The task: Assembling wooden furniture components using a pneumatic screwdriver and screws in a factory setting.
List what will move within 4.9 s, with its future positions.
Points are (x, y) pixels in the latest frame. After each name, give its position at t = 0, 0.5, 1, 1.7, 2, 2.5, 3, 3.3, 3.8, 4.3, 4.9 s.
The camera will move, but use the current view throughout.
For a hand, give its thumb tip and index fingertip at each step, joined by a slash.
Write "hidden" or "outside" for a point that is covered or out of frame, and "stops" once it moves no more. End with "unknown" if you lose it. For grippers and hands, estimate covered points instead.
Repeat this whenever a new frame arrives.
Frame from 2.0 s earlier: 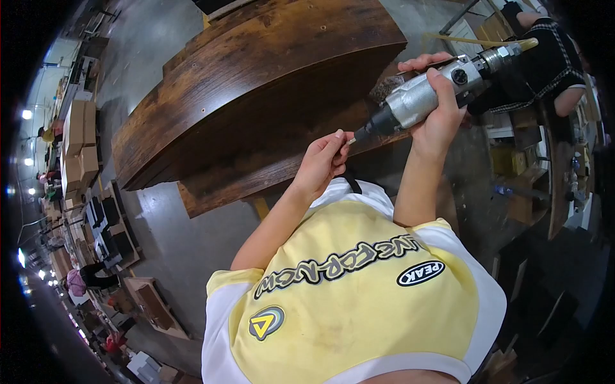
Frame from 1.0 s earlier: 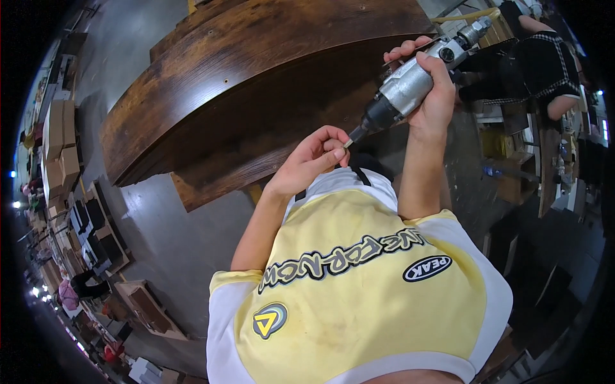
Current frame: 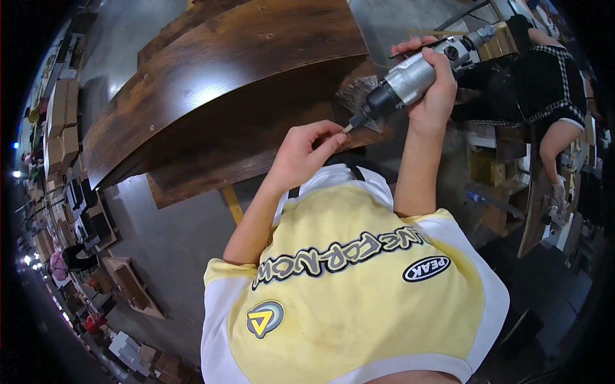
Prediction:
silver pneumatic screwdriver: (411, 79) (378, 63) (363, 68) (356, 59) (356, 42) (286, 13) (281, 3) (281, 3) (277, 3) outside outside
small brass screw insert: (344, 132) (306, 108) (295, 111) (304, 92) (311, 86) (287, 37) (288, 28) stops
left hand: (341, 136)/(344, 136) (285, 119)/(294, 115) (267, 120)/(284, 131) (276, 104)/(276, 93) (285, 94)/(284, 84) (282, 50)/(279, 42) (263, 46)/(261, 43) (263, 48)/(261, 45) (260, 45)/(260, 41) (228, 41)/(242, 23) (235, 50)/(258, 46)
right hand: (427, 51)/(426, 41) (401, 37)/(403, 25) (395, 40)/(394, 21) (390, 26)/(403, 4) (382, 3)/outside outside outside outside outside outside outside

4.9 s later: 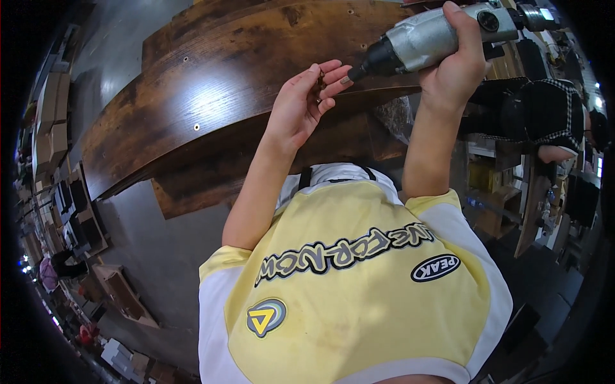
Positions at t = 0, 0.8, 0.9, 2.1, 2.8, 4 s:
silver pneumatic screwdriver: (428, 40) (435, 55) (435, 55) (446, 51) (445, 40) outside
small brass screw insert: (320, 77) (349, 102) (350, 102) (360, 93) (363, 79) (349, 11)
left hand: (315, 64)/(335, 63) (353, 110)/(349, 111) (353, 111)/(347, 111) (359, 96)/(352, 86) (361, 77)/(358, 66) (344, 25)/(339, 21)
right hand: (460, 8)/outside (471, 26)/(460, 8) (468, 26)/(458, 8) (478, 27)/(469, 12) (472, 17)/(465, 4) outside

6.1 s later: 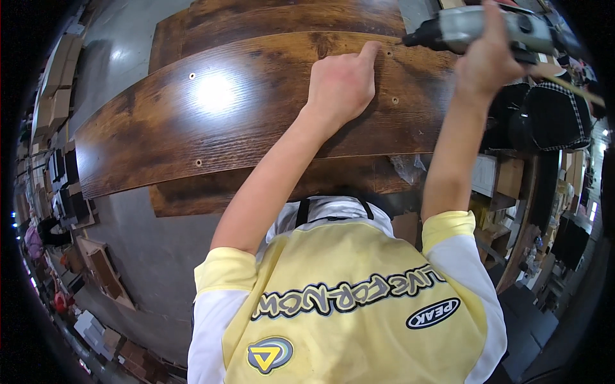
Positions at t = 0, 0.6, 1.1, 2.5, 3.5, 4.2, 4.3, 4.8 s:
silver pneumatic screwdriver: (466, 29) (461, 180) (459, 205) (445, 253) (382, 213) (366, 202) (367, 199) (373, 200)
long brown wooden panel: (281, 94) (281, 94) (283, 105) (228, 249) (261, 193) (252, 185) stops
left hand: (369, 63)/(379, 46) (360, 72)/(379, 56) (207, 186)/(222, 208) (166, 290)/(167, 276) (197, 213)/(208, 223) (208, 203)/(219, 214) (209, 204)/(219, 214) (220, 206)/(231, 216)
right hand: (492, 4)/(503, 1) (455, 172)/(457, 132) (459, 197)/(462, 160) (451, 238)/(449, 228) (379, 198)/(386, 192) (364, 186)/(366, 186) stops

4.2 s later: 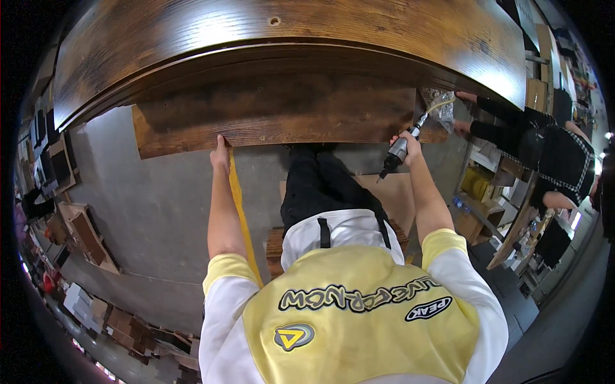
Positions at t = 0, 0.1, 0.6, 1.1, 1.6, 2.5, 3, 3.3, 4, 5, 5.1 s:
silver pneumatic screwdriver: (399, 151) (400, 147) (404, 149) (416, 157) (507, 172) (555, 166) (552, 175) (556, 178) (559, 101) (542, 57) (541, 57)
small brass screw insert: hidden hidden hidden hidden hidden (460, 143) (461, 137) (461, 132) (453, 51) (482, 48) (481, 48)
left hand: (219, 133)/(229, 147) (220, 134)/(229, 148) (232, 137)/(243, 150) (260, 143)/(269, 136) (399, 123)/(398, 139) (500, 169)/(497, 198) (504, 165)/(496, 191) (497, 169)/(486, 166) (483, 75)/(474, 62) (474, 67)/(474, 62) (474, 67)/(475, 62)
right hand: (400, 134)/(400, 134) (399, 131)/(399, 131) (402, 133)/(402, 134) (423, 140)/(420, 138) (524, 171)/(523, 159) (573, 167)/(575, 150) (568, 176)/(572, 163) (573, 180)/(577, 167) (570, 86)/(573, 86) (550, 43)/(556, 44) (550, 42)/(556, 45)

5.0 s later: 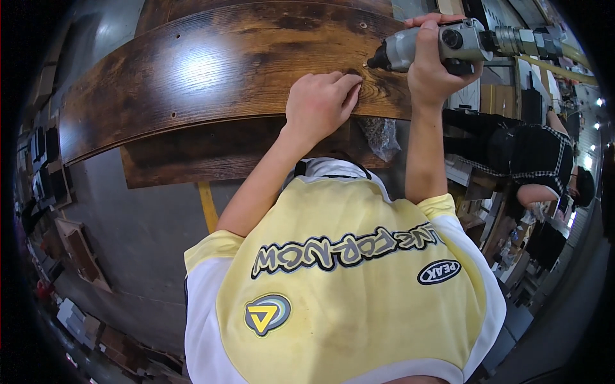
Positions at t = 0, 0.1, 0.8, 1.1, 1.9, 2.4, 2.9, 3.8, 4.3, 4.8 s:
silver pneumatic screwdriver: (417, 46) (417, 46) (410, 37) (439, 35) (471, 101) (458, 81) (462, 77) (456, 70) (425, 26) (395, 12)
small brass screw insert: hidden hidden hidden hidden (356, 96) (351, 94) (352, 91) (360, 91) (364, 38) (371, 24)
left hand: (357, 88)/(358, 82) (358, 88)/(358, 82) (350, 74)/(355, 66) (327, 59)/(332, 44) (371, 122)/(380, 99) (367, 111)/(364, 92) (364, 104)/(359, 91) (372, 106)/(368, 97) (375, 47)/(364, 37) (285, 42)/(299, 30)
right hand: (426, 21)/(436, 19) (427, 21)/(438, 20) (406, 15)/(426, 8) (452, 4)/(483, 6) (504, 84)/(506, 71) (482, 57)/(489, 47) (487, 56)/(490, 45) (479, 48)/(484, 36) outside outside

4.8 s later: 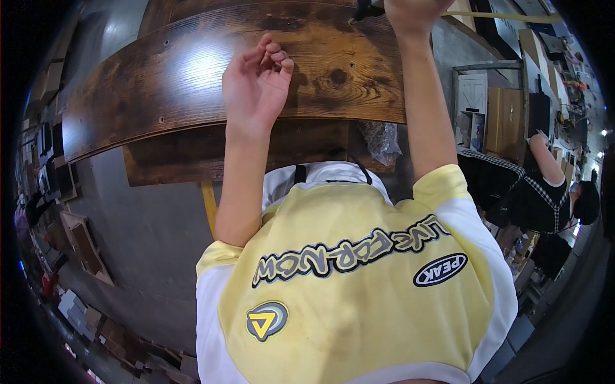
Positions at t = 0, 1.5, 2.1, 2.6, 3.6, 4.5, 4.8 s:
silver pneumatic screwdriver: (371, 6) outside outside (437, 45) (405, 82) (290, 83) (292, 68)
small brass screw insert: (350, 21) outside (344, 5) (344, 5) hidden hidden hidden
small brass screw insert: hidden hidden (302, 33) (313, 38) (287, 101) (220, 106) (222, 105)
left hand: (260, 47)/(276, 33) (281, 30)/(287, 23) (294, 35)/(299, 26) (307, 41)/(310, 33) (268, 97)/(289, 95) (211, 110)/(222, 108) (220, 111)/(218, 103)
right hand: outside outside outside (452, 23)/(452, 10) (440, 64)/(442, 42) (314, 53)/(336, 26) (315, 35)/(333, 13)

